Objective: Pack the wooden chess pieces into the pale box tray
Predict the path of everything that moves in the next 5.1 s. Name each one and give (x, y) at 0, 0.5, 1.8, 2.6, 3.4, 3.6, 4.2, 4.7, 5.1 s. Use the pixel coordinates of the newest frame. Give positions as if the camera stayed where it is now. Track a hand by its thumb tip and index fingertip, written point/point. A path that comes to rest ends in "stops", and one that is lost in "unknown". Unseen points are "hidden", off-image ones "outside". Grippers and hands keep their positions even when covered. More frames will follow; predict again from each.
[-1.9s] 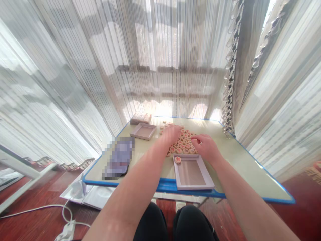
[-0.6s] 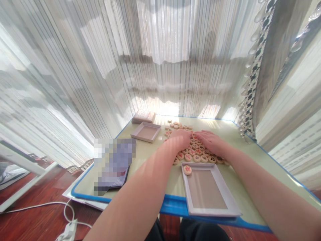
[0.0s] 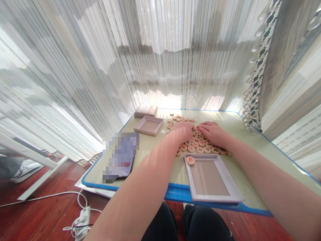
round wooden chess piece with red character: hidden hidden hidden (202, 122) hidden hidden hidden (195, 166) (195, 167)
left hand: (190, 130)/(192, 130) (188, 131)/(192, 130) (194, 129)/(191, 130) (199, 127)/(197, 121) (201, 126)/(199, 124) (199, 132)/(201, 125) (195, 153)/(196, 148) (189, 159)/(191, 155) (188, 158)/(191, 157)
right hand: (199, 128)/(195, 128) (200, 129)/(197, 126) (201, 126)/(198, 121) (203, 124)/(202, 119) (203, 126)/(200, 122) (202, 127)/(201, 126) (206, 171)/(204, 167) (196, 169)/(197, 167) (196, 170)/(197, 169)

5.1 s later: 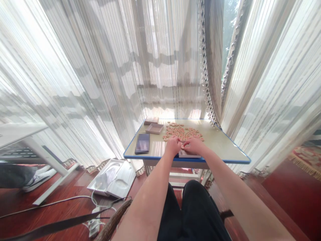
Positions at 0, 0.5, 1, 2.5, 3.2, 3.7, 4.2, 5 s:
left hand: (178, 142)/(180, 142) (177, 140)/(179, 142) (175, 140)/(179, 141) (174, 140)/(179, 139) (174, 140)/(178, 139) (173, 140)/(178, 140) (170, 137)/(174, 136) (179, 121)/(182, 122)
right hand: (182, 147)/(183, 148) (181, 147)/(182, 146) (180, 146)/(182, 146) (180, 144)/(181, 142) (179, 145)/(182, 143) (179, 145)/(182, 142) (186, 139)/(182, 138) (190, 125)/(188, 127)

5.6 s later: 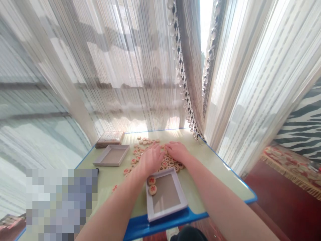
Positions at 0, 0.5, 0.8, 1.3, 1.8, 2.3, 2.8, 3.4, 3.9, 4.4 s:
left hand: (163, 152)/(163, 149) (160, 153)/(164, 152) (156, 152)/(162, 150) (156, 151)/(162, 151) (154, 151)/(160, 149) (140, 146)/(148, 143) (139, 155)/(144, 159) (156, 158)/(156, 155) (150, 156)/(152, 156) (147, 153)/(149, 149)
right hand: (166, 146)/(164, 146) (165, 148)/(164, 149) (166, 147)/(165, 150) (167, 146)/(165, 143) (163, 150)/(160, 149) (162, 153)/(161, 153) (163, 150)/(162, 152) (163, 147)/(163, 152) (163, 146)/(161, 154) (160, 154)/(158, 157)

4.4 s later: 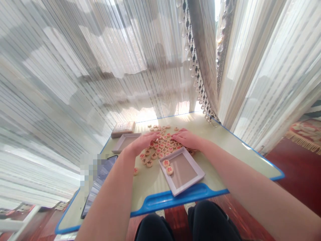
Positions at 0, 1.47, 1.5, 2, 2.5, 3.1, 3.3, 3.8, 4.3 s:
pale box tray: (181, 171) (179, 170) (178, 169) (178, 173) (177, 179) (175, 178) stops
left hand: (160, 136)/(161, 133) (148, 155)/(147, 151) (148, 155)/(148, 150) (150, 146)/(150, 146) (148, 149)/(152, 144) (149, 149)/(151, 150) stops
right hand: (172, 136)/(170, 140) (173, 152)/(173, 153) (173, 152)/(174, 152) (172, 156)/(173, 157) (172, 161)/(174, 161) (169, 172)/(174, 167) (169, 171)/(173, 168) (169, 165)/(166, 165) (166, 163)/(165, 165)

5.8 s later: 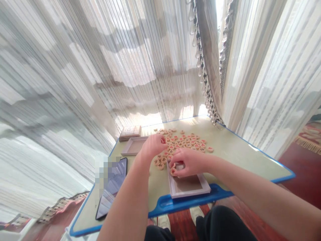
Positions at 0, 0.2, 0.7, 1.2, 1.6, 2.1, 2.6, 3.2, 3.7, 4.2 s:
left hand: (165, 145)/(165, 145) (174, 145)/(172, 142) (179, 147)/(175, 141) (177, 145)/(175, 137) (169, 146)/(166, 146) (166, 160)/(166, 162) (167, 161)/(166, 163) (167, 162)/(166, 163) (167, 138)/(167, 135) (174, 145)/(169, 137)
right hand: (175, 173)/(173, 170) (176, 149)/(174, 148) (177, 145)/(174, 141) (176, 148)/(173, 145) (175, 160)/(175, 155) (173, 167)/(173, 161) (177, 164)/(173, 160) (179, 162)/(174, 159) (185, 134)/(191, 131) (183, 140)/(183, 135)

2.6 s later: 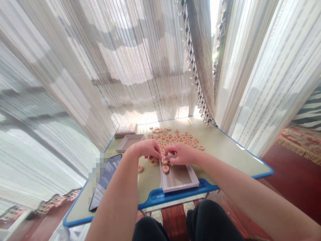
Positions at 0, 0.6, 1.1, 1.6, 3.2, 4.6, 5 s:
left hand: (160, 158)/(159, 160) (160, 159)/(159, 161) (162, 136)/(162, 133) (168, 143)/(164, 136) unknown
right hand: (169, 161)/(166, 158) (171, 160)/(167, 157) (179, 133)/(185, 130) (176, 139)/(178, 134) (182, 135)/(179, 134) (180, 137)/(176, 134) (177, 140)/(174, 137)

